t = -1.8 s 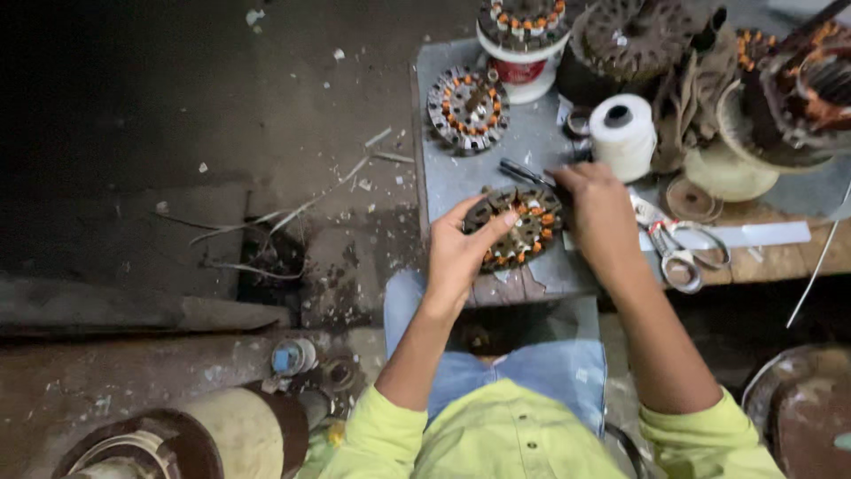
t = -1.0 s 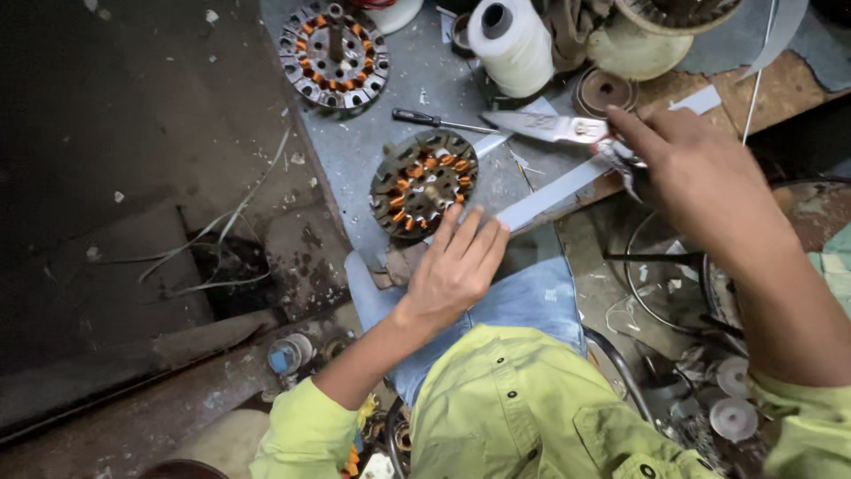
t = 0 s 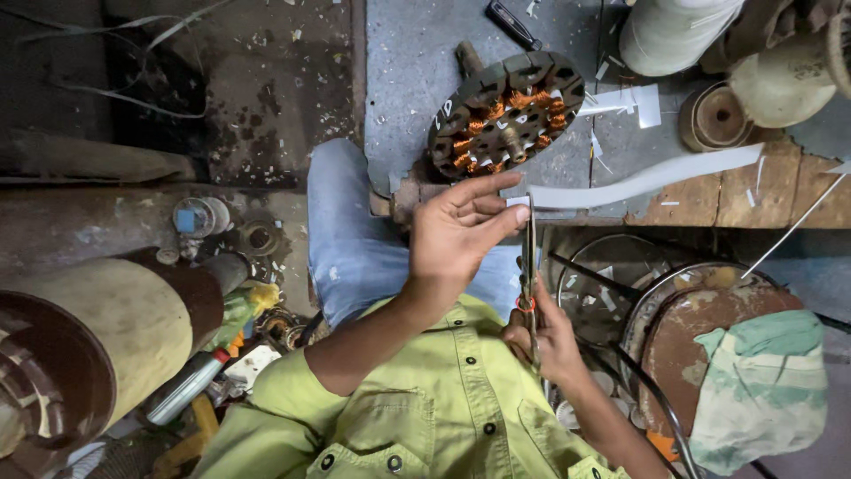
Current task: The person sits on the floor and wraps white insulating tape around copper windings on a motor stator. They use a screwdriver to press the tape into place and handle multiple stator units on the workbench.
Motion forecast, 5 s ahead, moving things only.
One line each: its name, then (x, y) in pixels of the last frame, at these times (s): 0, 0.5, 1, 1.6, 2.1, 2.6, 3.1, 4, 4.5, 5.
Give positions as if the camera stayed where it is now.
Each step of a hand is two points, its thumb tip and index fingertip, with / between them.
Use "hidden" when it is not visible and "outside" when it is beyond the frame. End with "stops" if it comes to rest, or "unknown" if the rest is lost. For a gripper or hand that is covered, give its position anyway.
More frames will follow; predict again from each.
dark motor stator with copper windings and shaft: (507, 117) (507, 117) (507, 117) (546, 143) (536, 183) (537, 188) (534, 193) (537, 204) (527, 210) (527, 209)
large metal scissors with red band: (529, 286) (643, 136) (648, 103) stops
long white insulation strip: (641, 182) (660, 161) stops
small white insulation piece: hidden (527, 211) (571, 222) (572, 219) (573, 216) (577, 216) (571, 213) (566, 217) (555, 202) (545, 188)
left hand: (517, 216)/(516, 178) (518, 221)/(525, 197) (556, 215)/(551, 166) (544, 159)/(549, 101) (537, 216)/(545, 164) (538, 219)/(544, 168) (534, 216)/(549, 173) (537, 235)/(548, 178) (525, 247)/(542, 185) (543, 231)/(543, 168)
right hand: (506, 333)/(531, 271) (633, 212)/(677, 131) (594, 227)/(600, 214) (638, 226)/(658, 202) (566, 234)/(585, 224) (582, 225)/(590, 217) (564, 228)/(572, 213) (557, 222)/(614, 179) (551, 201)/(567, 185) (548, 203)/(566, 171)

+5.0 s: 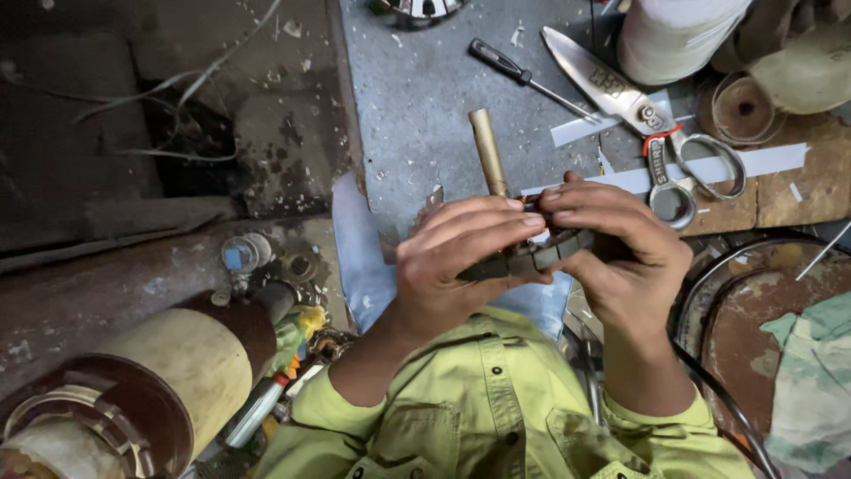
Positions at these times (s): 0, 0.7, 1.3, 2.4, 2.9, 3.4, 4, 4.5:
dark motor stator with copper windings and shaft: (531, 249) (519, 206) (509, 144) (509, 144) (509, 144) (509, 144) (509, 144) (504, 163)
large metal scissors with red band: (649, 120) (649, 120) (649, 120) (548, 283) (559, 289) (593, 269) (657, 133) (657, 133)
small white insulation piece: hidden hidden hidden hidden (516, 223) (514, 222) (579, 263) hidden
left hand: (541, 282)/(531, 225) (538, 257)/(525, 203) (555, 235)/(553, 195) (532, 233)/(527, 177) (520, 233)/(521, 182) (522, 240)/(521, 191) (564, 279)/(565, 241) (520, 200)/(508, 145)
right hand: (545, 251)/(561, 218) (546, 246)/(575, 235) (627, 229)/(645, 197) (515, 334)/(547, 268) (529, 342)/(544, 288) (550, 310)/(573, 262) (590, 289)/(601, 257) (614, 249)/(635, 233)

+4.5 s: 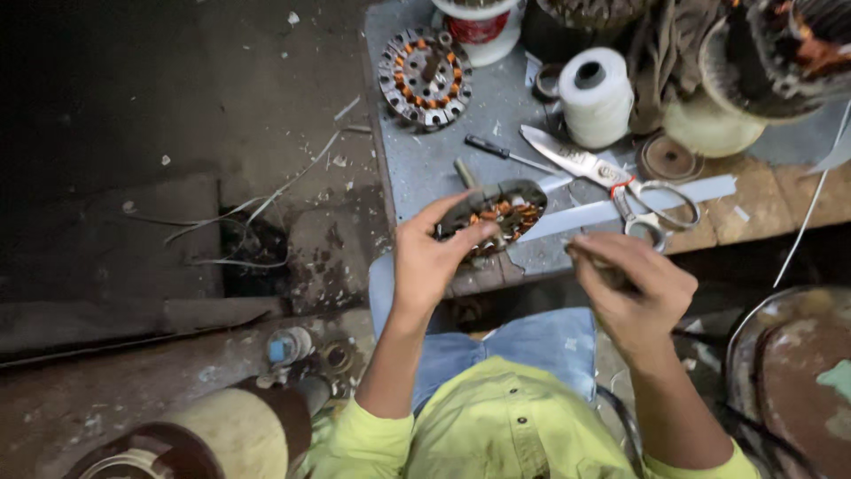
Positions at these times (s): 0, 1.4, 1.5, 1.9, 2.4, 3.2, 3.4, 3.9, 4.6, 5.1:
dark motor stator with copper windings and shaft: (492, 218) (510, 263) (510, 262) (512, 262) (511, 285) (505, 267) (466, 219) (472, 208) stops
large metal scissors with red band: (609, 176) (609, 176) (609, 176) (609, 176) (609, 176) (609, 176) (609, 176) (609, 186) (630, 224) (559, 348)
long white insulation strip: (625, 208) (625, 208) (625, 208) (625, 208) (625, 208) (625, 208) (625, 208) (625, 208) (610, 237) (590, 197)
small white insulation piece: hidden (526, 262) (525, 262) hidden hidden (518, 288) hidden hidden hidden hidden
left hand: (496, 228)/(482, 194) (509, 276)/(504, 240) (510, 278)/(504, 240) (513, 285)/(503, 242) (510, 305)/(499, 259) (508, 272)/(489, 237) (478, 219)/(446, 193) (517, 299)/(527, 255) (521, 284)/(528, 263) (499, 264)/(497, 241)
right hand: (574, 256)/(581, 238) (532, 272)/(516, 258) (538, 275)/(515, 259) (524, 275)/(530, 247) (520, 275)/(526, 255) (529, 287)/(552, 271) (656, 208)/(686, 178) (662, 246)/(642, 171) (667, 285)/(673, 213) (559, 413)/(558, 337)

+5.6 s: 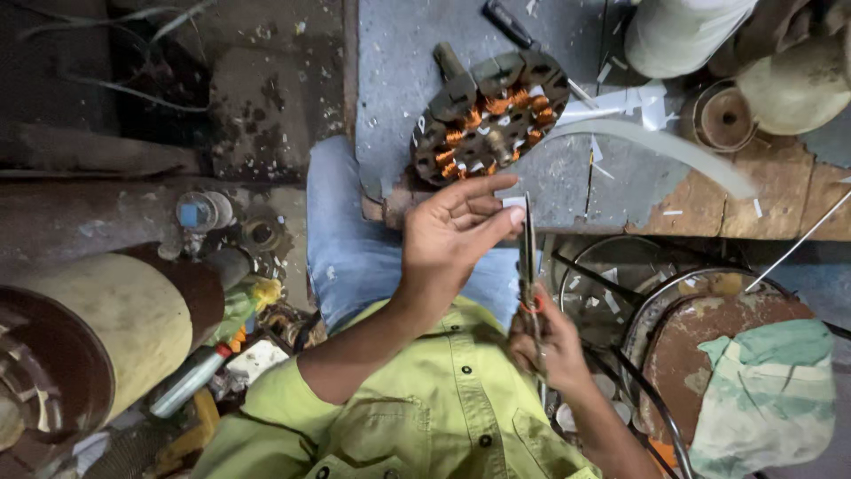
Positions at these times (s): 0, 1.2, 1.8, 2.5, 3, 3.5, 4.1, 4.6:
dark motor stator with copper windings and shaft: (489, 120) (504, 183) (501, 205) (513, 209) (518, 211) (520, 230) (513, 234) (504, 192)
large metal scissors with red band: (529, 286) (671, 132) stops
small white insulation piece: (513, 204) (588, 232) (563, 249) (563, 241) (559, 236) hidden hidden hidden
left hand: (510, 221)/(511, 185) (522, 220)/(526, 158) (522, 256)/(530, 198) (523, 239)/(537, 197) (530, 250)/(542, 195) (532, 280)/(543, 223) (520, 274)/(539, 227) (526, 226)/(523, 170)
right hand: (516, 340)/(527, 285) (595, 243)/(614, 236) (574, 259)/(577, 252) (553, 249)/(561, 242) (566, 249)/(568, 232) (540, 239)/(554, 208) (554, 244)/(555, 216) (592, 123)/(591, 81)

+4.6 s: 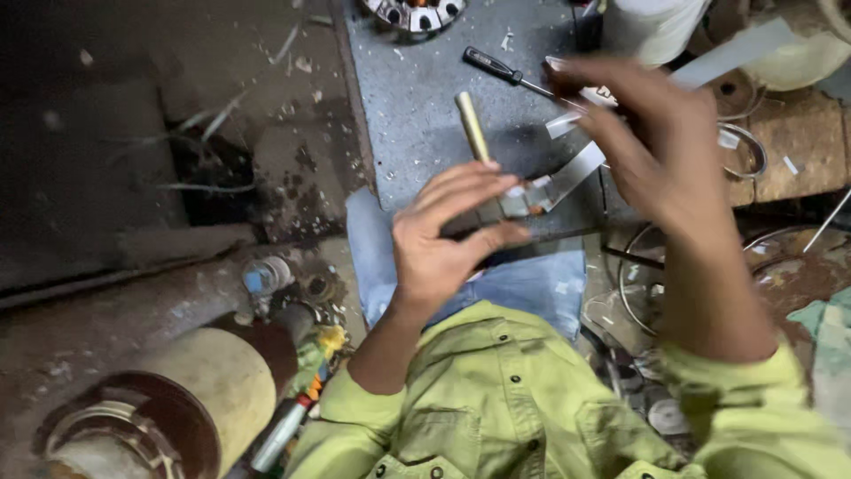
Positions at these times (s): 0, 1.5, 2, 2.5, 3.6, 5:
dark motor stator with copper windings and shaft: (512, 202) (501, 179) (500, 186) (532, 181) (508, 173) (499, 168)
black-handled screwdriver: (515, 77) hidden hidden hidden (623, 248) (662, 128)
left hand: (527, 233)/(510, 184) (511, 210)/(490, 164) (512, 209)/(492, 167) (521, 211)/(501, 163) (510, 198)/(457, 146) (511, 191)/(492, 140)
right hand: (569, 127)/(560, 90) (588, 200)/(561, 176) (602, 229)/(543, 198) (571, 241)/(548, 210) (613, 275)/(602, 253) (573, 144)/(610, 140)

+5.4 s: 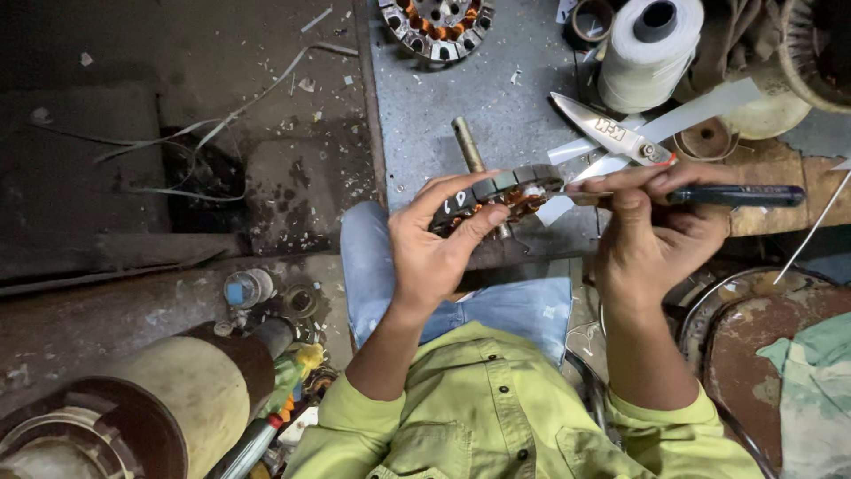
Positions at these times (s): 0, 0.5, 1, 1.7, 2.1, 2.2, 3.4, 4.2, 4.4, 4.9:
dark motor stator with copper windings and shaft: (499, 198) (490, 194) (499, 164) (497, 156) stops
large metal scissors with red band: (652, 154) (652, 154) (652, 154) (713, 196) (563, 319) (565, 315) (648, 140) stops
black-handled screwdriver: (678, 196) (544, 282) (527, 94) (521, 86) stops
long white insulation strip: (648, 134) (648, 134) (648, 134) (614, 200) (623, 176) (618, 188) (625, 136) stops
left hand: (504, 209)/(491, 176) (505, 204)/(488, 171) (507, 189)/(486, 159) (552, 225)/(561, 211) (522, 239)/(520, 211) (519, 238)/(512, 208) (545, 269)/(547, 253) (541, 271)/(544, 262) (539, 271)/(545, 262) (536, 264)/(540, 240)
right hand: (623, 188)/(648, 189) (544, 234)/(559, 250) (580, 112)/(585, 79) (711, 270)/(756, 210) (552, 379)/(562, 299) (553, 374)/(560, 290) (573, 266)/(573, 248) (563, 270)/(566, 261) (559, 281)/(563, 261) (577, 261)/(567, 247)

